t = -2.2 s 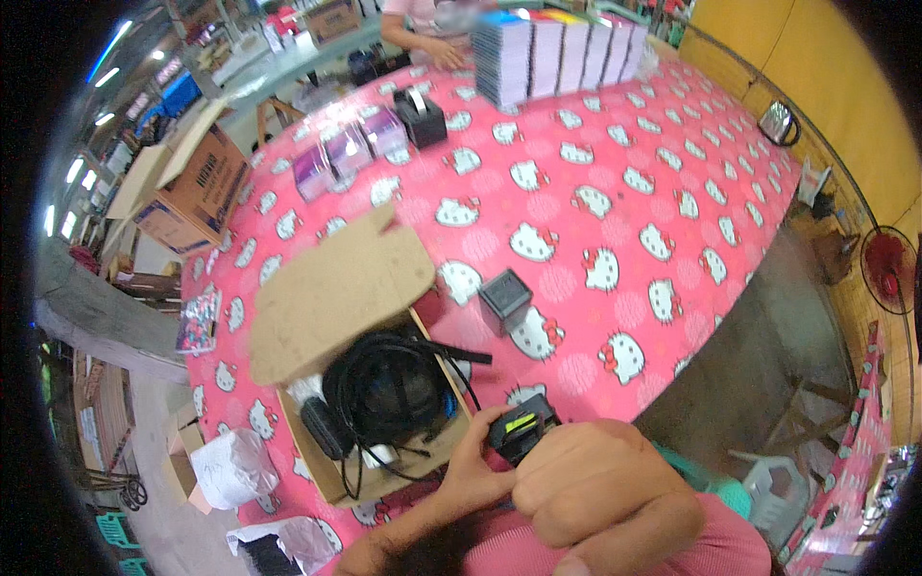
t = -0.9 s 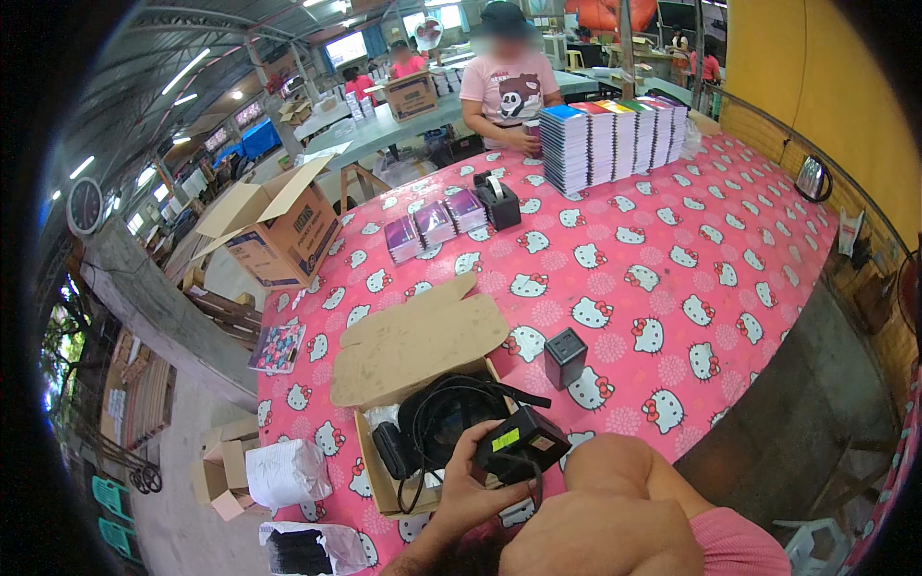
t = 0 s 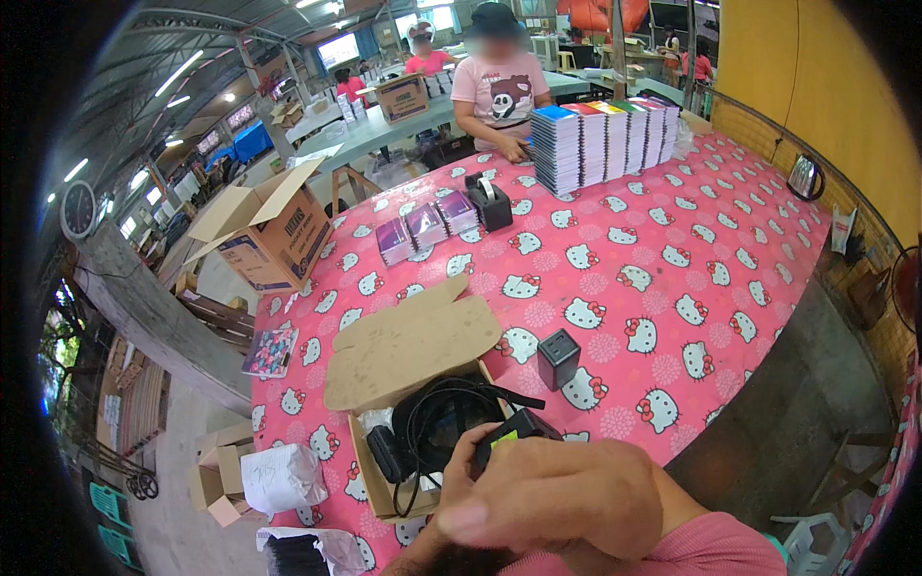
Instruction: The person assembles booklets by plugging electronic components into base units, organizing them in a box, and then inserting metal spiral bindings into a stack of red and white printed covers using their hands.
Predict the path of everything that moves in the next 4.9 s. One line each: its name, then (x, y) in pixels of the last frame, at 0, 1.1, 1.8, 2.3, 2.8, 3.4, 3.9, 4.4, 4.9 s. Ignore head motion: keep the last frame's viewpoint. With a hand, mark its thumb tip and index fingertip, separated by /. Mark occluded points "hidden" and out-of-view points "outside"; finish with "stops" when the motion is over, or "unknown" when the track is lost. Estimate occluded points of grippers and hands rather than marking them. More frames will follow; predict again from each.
black vented device with green label: (516, 436) (515, 442) (583, 465) (586, 451) (573, 444) (555, 432) stops
short black USB cable: hidden hidden (612, 391) (606, 380) (602, 387) (602, 377) (585, 383) (583, 386) (576, 399)
left hand: (533, 482)/(501, 427) (534, 482)/(500, 421) (585, 478)/(564, 434) (586, 469)/(570, 423) (574, 465)/(557, 417) (560, 452)/(538, 407) (555, 448)/(533, 405) stops
right hand: (461, 559)/(431, 537) (574, 535)/(558, 529) (570, 323)/(564, 309) (572, 340)/(566, 337) (560, 352)/(551, 345) (565, 322)/(574, 341) (572, 341)/(568, 349) (568, 355)/(570, 359) (568, 358)/(569, 369)

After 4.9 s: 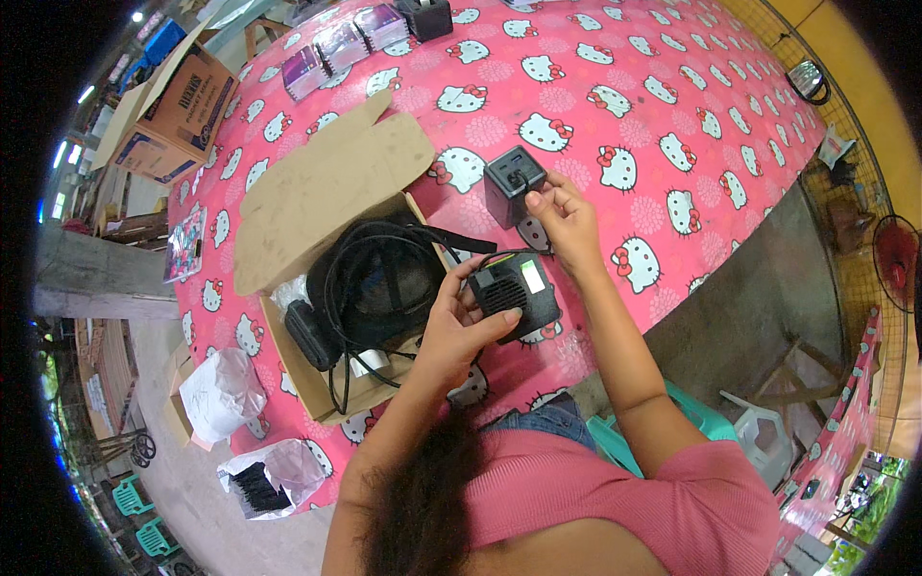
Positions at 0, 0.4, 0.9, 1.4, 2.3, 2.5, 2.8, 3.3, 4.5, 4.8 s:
black vented device with green label: (514, 295) (523, 296) (531, 303) (551, 339) (554, 326) stops
short black USB cable: (539, 249) (543, 249) (547, 253) (555, 272) (530, 260) stops
left hand: (516, 318)/(486, 259) (527, 326)/(497, 262) (535, 335)/(505, 270) (550, 347)/(522, 308) (532, 196)/(488, 162) (530, 197)/(491, 161) (527, 200)/(491, 162) (528, 201)/(496, 165) (528, 204)/(494, 163) (522, 196)/(489, 148)
right hand: (528, 195)/(529, 209) (526, 201)/(528, 211) (523, 204)/(528, 210) (519, 207)/(522, 206) (515, 213)/(517, 215) stops

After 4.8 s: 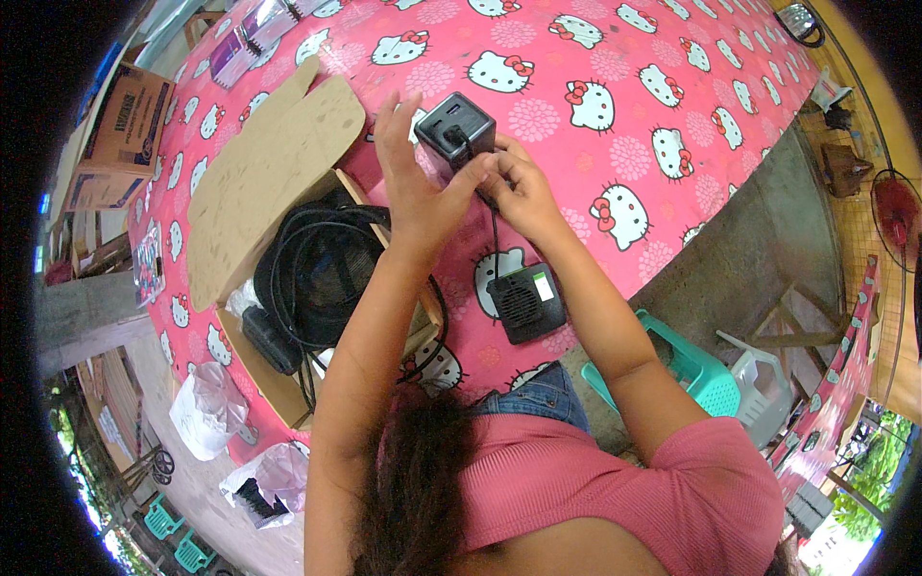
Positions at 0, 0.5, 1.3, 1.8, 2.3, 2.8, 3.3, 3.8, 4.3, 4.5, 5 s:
left hand: (473, 152)/(421, 101) (471, 159)/(453, 117) (472, 160)/(454, 117) (479, 159)/(458, 119) (478, 159)/(457, 118) (477, 159)/(457, 119) (489, 164)/(437, 120) (488, 156)/(448, 121) (464, 147)/(427, 119) (468, 148)/(431, 116) (469, 153)/(430, 119)

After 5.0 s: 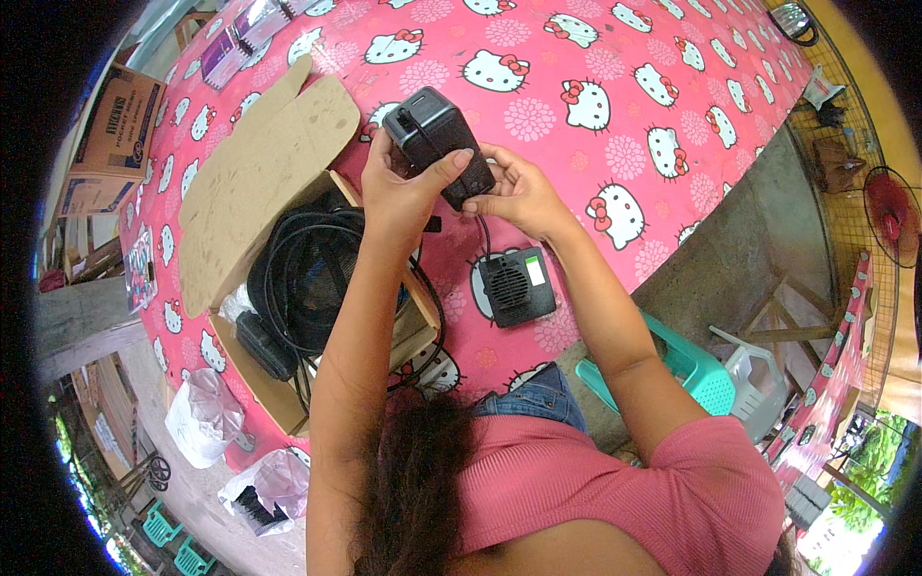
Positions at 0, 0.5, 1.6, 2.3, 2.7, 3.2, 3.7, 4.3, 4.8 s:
short black USB cable: (481, 222) (481, 221) (466, 223) (463, 222) (464, 223) (466, 224) (469, 222) (500, 213) (491, 230)
left hand: (467, 153)/(426, 119) (469, 157)/(427, 119) (475, 163)/(431, 124) (477, 170)/(432, 126) (477, 170)/(432, 126) (478, 171)/(433, 126) (475, 168)/(430, 123) (475, 175)/(435, 124) (460, 176)/(430, 128)

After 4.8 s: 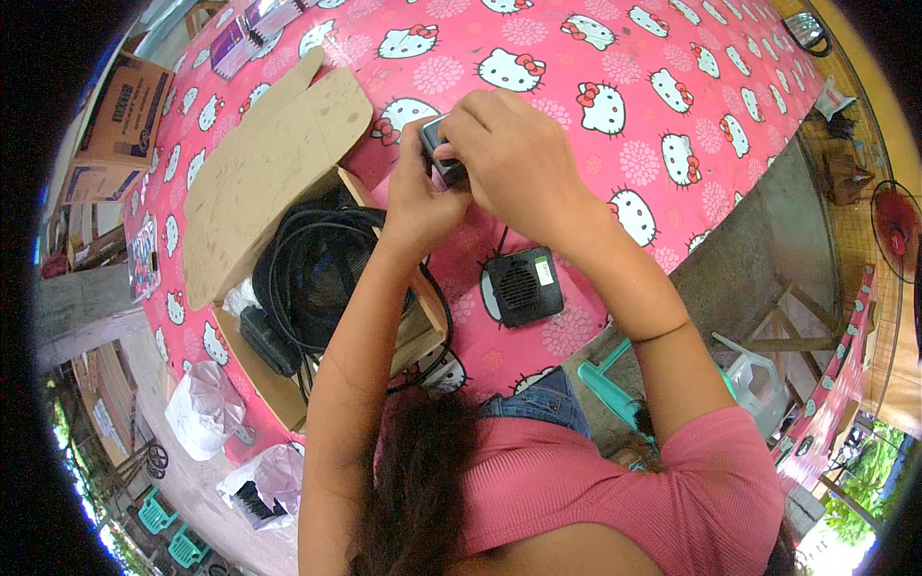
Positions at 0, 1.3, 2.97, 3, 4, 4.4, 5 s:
black vented device with green label: (524, 287) (524, 287) (524, 287) (524, 287) (524, 287) (537, 274) (406, 375)
dark gray power bank: (444, 150) (460, 146) (324, 262) (319, 274) (319, 257) (308, 270) (308, 270)
short black USB cable: (504, 233) (518, 210) (526, 219) (524, 219) (515, 232) (520, 238) (448, 292)
left hand: (473, 176)/(444, 126) (493, 175)/(450, 126) (385, 300)/(290, 218) (378, 313)/(285, 232) (361, 270)/(285, 250) (548, 307)/(519, 222) (441, 386)/(388, 340)
right hand: (449, 149)/(456, 137) (542, 171)/(522, 102) (646, 210)/(598, 126) (641, 212)/(593, 124) (557, 181)/(547, 175) (566, 220)/(554, 223) (548, 247)/(529, 234)

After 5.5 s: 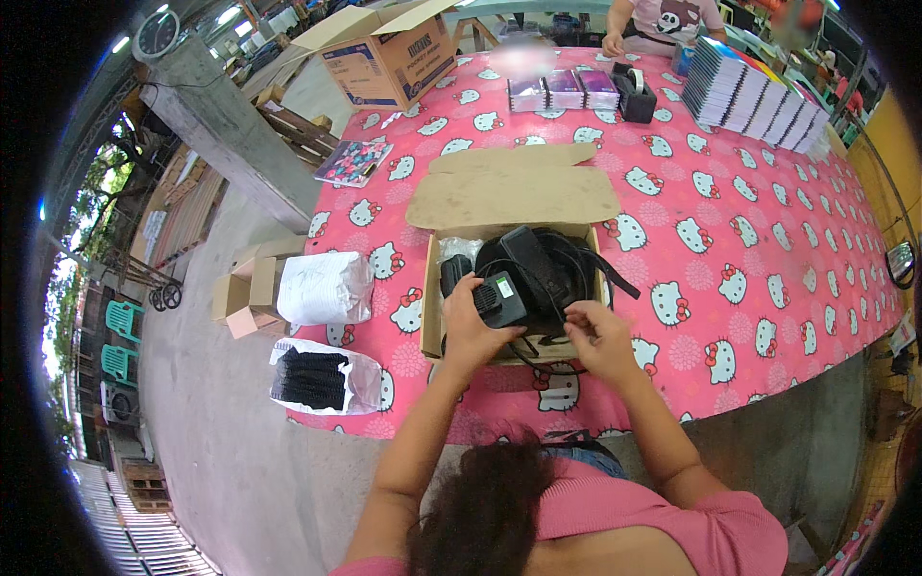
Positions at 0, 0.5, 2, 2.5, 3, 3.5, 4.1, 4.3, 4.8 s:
black vented device with green label: (498, 301) (543, 323) (534, 333) (546, 321) (549, 314) (541, 315) (541, 315) (541, 315) hidden
short black USB cable: (555, 311) (578, 373) hidden (587, 364) hidden hidden hidden hidden hidden
flat cardboard box with hinged lid: (514, 256) (514, 256) (514, 256) (510, 262) (515, 260) (515, 260) (507, 261) (509, 259) (510, 312)
left hand: (517, 329)/(476, 279) (563, 356)/(522, 308) (452, 462)/(432, 447) (581, 356)/(563, 336) (561, 342)/(568, 318) (564, 345)/(545, 303) (577, 351)/(555, 305) (577, 351)/(554, 307) (544, 418)/(538, 434)
right hand: (573, 328)/(571, 314) (584, 326)/(580, 310) (618, 196)/(625, 196) (598, 168)/(577, 172) (598, 276)/(598, 275) (574, 288)/(574, 286) (602, 179)/(583, 186) (627, 170)/(590, 164) (532, 283)/(520, 243)

